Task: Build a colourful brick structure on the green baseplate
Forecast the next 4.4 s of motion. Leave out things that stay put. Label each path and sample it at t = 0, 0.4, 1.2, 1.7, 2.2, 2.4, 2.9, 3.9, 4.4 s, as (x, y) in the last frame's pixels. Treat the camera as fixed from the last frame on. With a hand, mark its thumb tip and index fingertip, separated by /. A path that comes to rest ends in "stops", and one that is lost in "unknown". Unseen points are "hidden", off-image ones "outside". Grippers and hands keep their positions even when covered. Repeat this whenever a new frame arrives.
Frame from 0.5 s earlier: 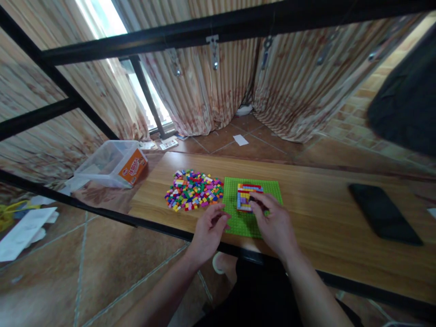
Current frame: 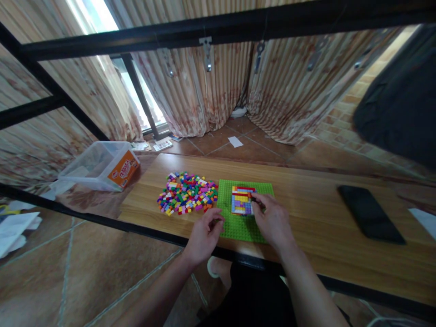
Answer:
small black brick: (251, 199) (252, 198) (241, 203) (247, 205) stops
left hand: (223, 222)/(224, 214) (223, 222)/(225, 215) (223, 224)/(226, 215) (223, 223)/(226, 215) (222, 224)/(226, 215) (222, 224)/(226, 216) (221, 223)/(224, 214) (242, 202)/(241, 199) (230, 205)/(231, 198)
right hand: (255, 203)/(248, 196) (255, 203)/(249, 196) (244, 206)/(239, 204) (250, 201)/(247, 199) (244, 198)/(255, 188) (244, 198)/(255, 188) (254, 194)/(259, 188) (255, 196)/(264, 191) unknown

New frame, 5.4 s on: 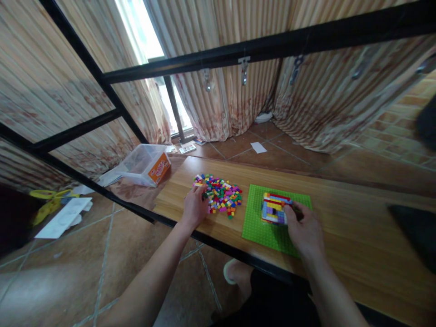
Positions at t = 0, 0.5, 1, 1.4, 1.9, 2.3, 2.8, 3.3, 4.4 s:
dark green brick: hidden hidden (211, 196) (239, 215) (243, 215) (241, 215) (225, 216) (227, 223) (228, 215)
small yellow brick: hidden hidden hidden (247, 218) (250, 220) (247, 222) (239, 222) hidden hidden
left hand: (205, 199)/(209, 188) (207, 199)/(211, 194) (214, 200)/(215, 194) (249, 221)/(246, 206) (255, 217)/(248, 218) (254, 220)/(249, 218) (237, 219)/(233, 217) (237, 225)/(237, 229) (231, 211)/(229, 211)
right hand: (287, 205)/(289, 202) (286, 206)/(289, 203) (292, 204)/(291, 199) (255, 217)/(250, 209) (253, 217)/(250, 217) (249, 220)/(244, 220) (241, 221)/(238, 220) (236, 224)/(232, 223) (232, 220)/(227, 212)

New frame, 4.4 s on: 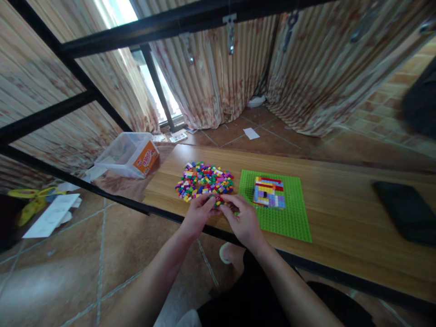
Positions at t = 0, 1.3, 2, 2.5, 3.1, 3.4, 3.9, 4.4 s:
dark green brick: (218, 202) (219, 209) (287, 188) (283, 192) (283, 187) (288, 185) (283, 185) (282, 185)
left hand: (220, 197)/(220, 197) (221, 204)/(218, 203) (246, 211)/(244, 202) (243, 205)/(245, 195) (239, 205)/(244, 196) stops
right hand: (222, 206)/(218, 199) (229, 205)/(224, 197) (281, 193)/(280, 186) (281, 197)/(279, 189) (281, 192)/(279, 185) (285, 190)/(284, 183) (282, 189)/(280, 183) (282, 189)/(278, 182)

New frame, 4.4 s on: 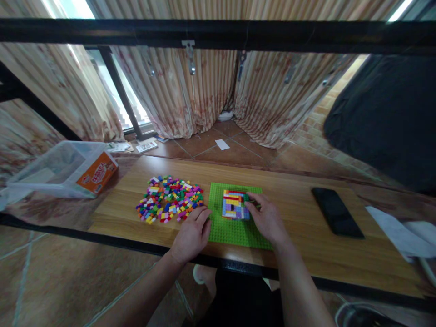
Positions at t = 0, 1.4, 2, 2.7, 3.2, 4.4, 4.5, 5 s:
small yellow brick: hidden hidden hidden hidden (195, 215) (236, 197) (215, 209) (189, 222)
left hand: (208, 221)/(214, 213) (209, 220)/(214, 216) (196, 221)/(201, 214) (137, 201)/(141, 193) (140, 201)/(145, 196) stops
right hand: (247, 202)/(244, 195) (247, 193)/(242, 196) (272, 190)/(258, 192) (200, 220)/(194, 215) (197, 215)/(195, 216) (238, 200)/(234, 199) (218, 210)/(213, 210) (195, 221)/(189, 218)

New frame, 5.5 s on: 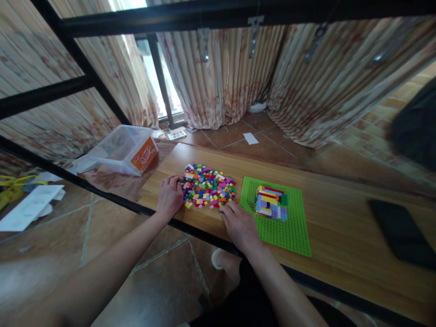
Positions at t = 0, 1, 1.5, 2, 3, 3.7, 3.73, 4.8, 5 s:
small yellow brick: hidden hidden hidden hidden hidden (233, 203) (232, 203) (282, 197) (283, 197)
right hand: (222, 213)/(219, 213) (286, 192)/(281, 189) (287, 192)/(281, 190) (287, 191)/(283, 190) (230, 205)/(225, 201) (232, 205)/(226, 199) (232, 205)/(227, 199) (283, 196)/(278, 196) (283, 196)/(277, 196)

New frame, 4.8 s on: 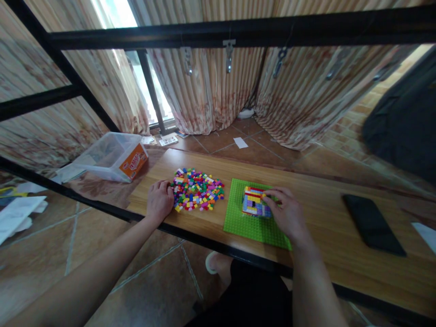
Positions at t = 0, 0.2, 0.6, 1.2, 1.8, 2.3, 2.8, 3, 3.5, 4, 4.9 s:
right hand: (266, 195)/(262, 195) (266, 195)/(261, 196) (265, 195)/(262, 195) (268, 194)/(266, 192) (266, 194)/(265, 189) (267, 194)/(266, 189) (281, 192)/(278, 188) (273, 191)/(270, 188) (213, 212)/(206, 206) (217, 209)/(211, 203) (212, 211)/(209, 211)

